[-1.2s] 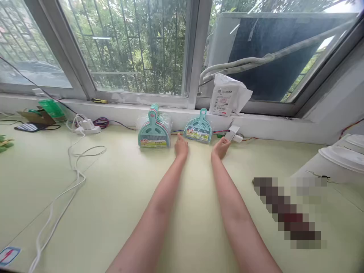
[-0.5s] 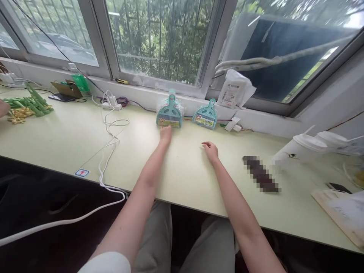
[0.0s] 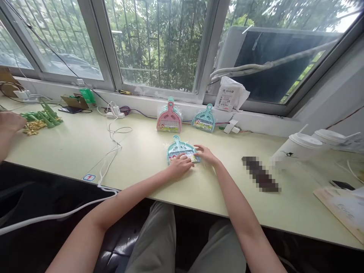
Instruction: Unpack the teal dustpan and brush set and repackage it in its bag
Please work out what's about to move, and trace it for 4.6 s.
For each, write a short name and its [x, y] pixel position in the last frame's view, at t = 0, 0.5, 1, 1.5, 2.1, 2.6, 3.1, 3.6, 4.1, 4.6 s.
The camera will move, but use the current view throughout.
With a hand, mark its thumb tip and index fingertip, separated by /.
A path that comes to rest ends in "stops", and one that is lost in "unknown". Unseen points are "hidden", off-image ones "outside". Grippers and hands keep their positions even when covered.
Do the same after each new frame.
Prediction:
teal dustpan: [180, 150] [198, 154] [188, 146] [192, 146] [199, 141] [185, 145] [201, 154] [180, 142] [189, 149] [211, 156]
teal hand brush with blue bristles: [180, 149] [197, 153] [187, 144] [191, 145] [197, 140] [185, 145] [195, 154] [221, 148] [225, 161] [204, 159]
clear plastic bag: [179, 149] [197, 154] [189, 146] [189, 145] [153, 136] stops
colorful paper label card: [185, 159] [204, 162] [195, 153] [199, 150] [204, 147] [237, 147] [268, 152] stops
left hand: [189, 167]/[194, 169] [194, 147]/[192, 149] [183, 147]/[182, 141] [182, 153]/[184, 143] [173, 134]/[170, 129] [179, 136]/[182, 140] [194, 143]/[196, 148] [176, 138]/[177, 138] [179, 140]/[175, 137] [201, 156]/[200, 160]
right hand: [193, 153]/[194, 147] [210, 146]/[212, 143] [208, 142]/[206, 148] [201, 148]/[204, 148] [206, 146]/[208, 146] [227, 142]/[216, 146] [201, 145]/[199, 148] [226, 138]/[219, 142] [220, 155]/[224, 153] [201, 153]/[203, 152]

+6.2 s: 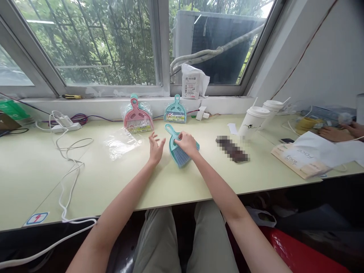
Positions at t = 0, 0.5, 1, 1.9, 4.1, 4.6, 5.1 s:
teal dustpan: [184, 147] [167, 140] [166, 143] [161, 142] [176, 139] [180, 138] [178, 143]
teal hand brush with blue bristles: [177, 148] [167, 141] [165, 143] [160, 142] [174, 137] [178, 137] [176, 142]
clear plastic bag: [122, 144] [122, 144] [122, 144] [122, 144] [122, 144] [128, 146] [143, 143]
colorful paper label card: [233, 128] [213, 125] [198, 122] [184, 140] [182, 142] [186, 140] [184, 145]
left hand: [166, 141]/[160, 132] [159, 138]/[158, 131] [158, 138]/[159, 135] [153, 137]/[152, 135] [175, 145]/[166, 136] [138, 144]/[135, 140] [151, 149]/[156, 143]

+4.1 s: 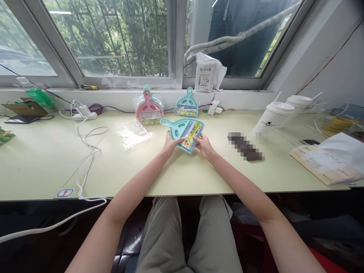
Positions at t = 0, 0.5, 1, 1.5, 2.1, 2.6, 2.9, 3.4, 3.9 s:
teal dustpan: [186, 133] [190, 132] [188, 137] [187, 134] [193, 133] [192, 130] [189, 136] [190, 128] [192, 128]
teal hand brush with blue bristles: [184, 131] [189, 131] [186, 136] [185, 134] [192, 132] [191, 129] [187, 135] [189, 126] [190, 126]
clear plastic bag: [135, 135] [138, 137] [153, 135] [159, 121] [152, 126] [153, 126] [161, 124] [170, 114] [168, 112]
colorful paper label card: [192, 136] [196, 135] [194, 139] [193, 136] [199, 134] [199, 132] [195, 137] [197, 132] [198, 132]
left hand: [185, 139]/[176, 129] [148, 136]/[146, 132] [160, 141]/[166, 136] [164, 133]/[169, 126] [156, 131]/[162, 127] [158, 133]/[165, 129] [167, 133]/[173, 129] [174, 128]/[170, 120] [175, 131]/[169, 119]
right hand: [192, 136]/[193, 134] [196, 135]/[198, 133] [194, 139]/[195, 136] [194, 137]/[195, 134] [199, 136]/[201, 133] [199, 133]/[200, 130] [195, 137]/[197, 134] [196, 133]/[199, 131] [198, 133]/[200, 130]

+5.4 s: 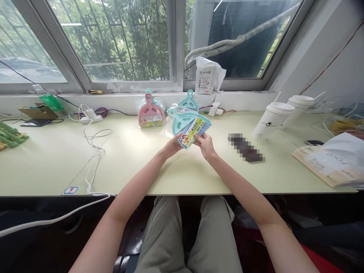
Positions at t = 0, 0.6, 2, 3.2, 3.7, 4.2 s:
teal dustpan: [189, 126] [191, 125] [193, 124] [194, 122] [188, 125] [184, 135]
teal hand brush with blue bristles: [188, 124] [189, 123] [193, 123] [194, 121] [188, 124] [184, 133]
clear plastic bag: [179, 118] [181, 116] [192, 118] [193, 118] [188, 123] [183, 134]
colorful paper label card: [193, 133] [195, 130] [195, 137] [198, 131] [192, 134] [186, 138]
left hand: [182, 132]/[188, 135] [189, 138]/[196, 138] [185, 134]/[183, 133] [190, 136]/[195, 134] [185, 137]/[182, 132] [175, 135]/[178, 135]
right hand: [193, 133]/[195, 133] [194, 132]/[196, 132] [208, 127]/[205, 128] [203, 129]/[205, 128] [200, 130]/[199, 131] [199, 133]/[198, 134]

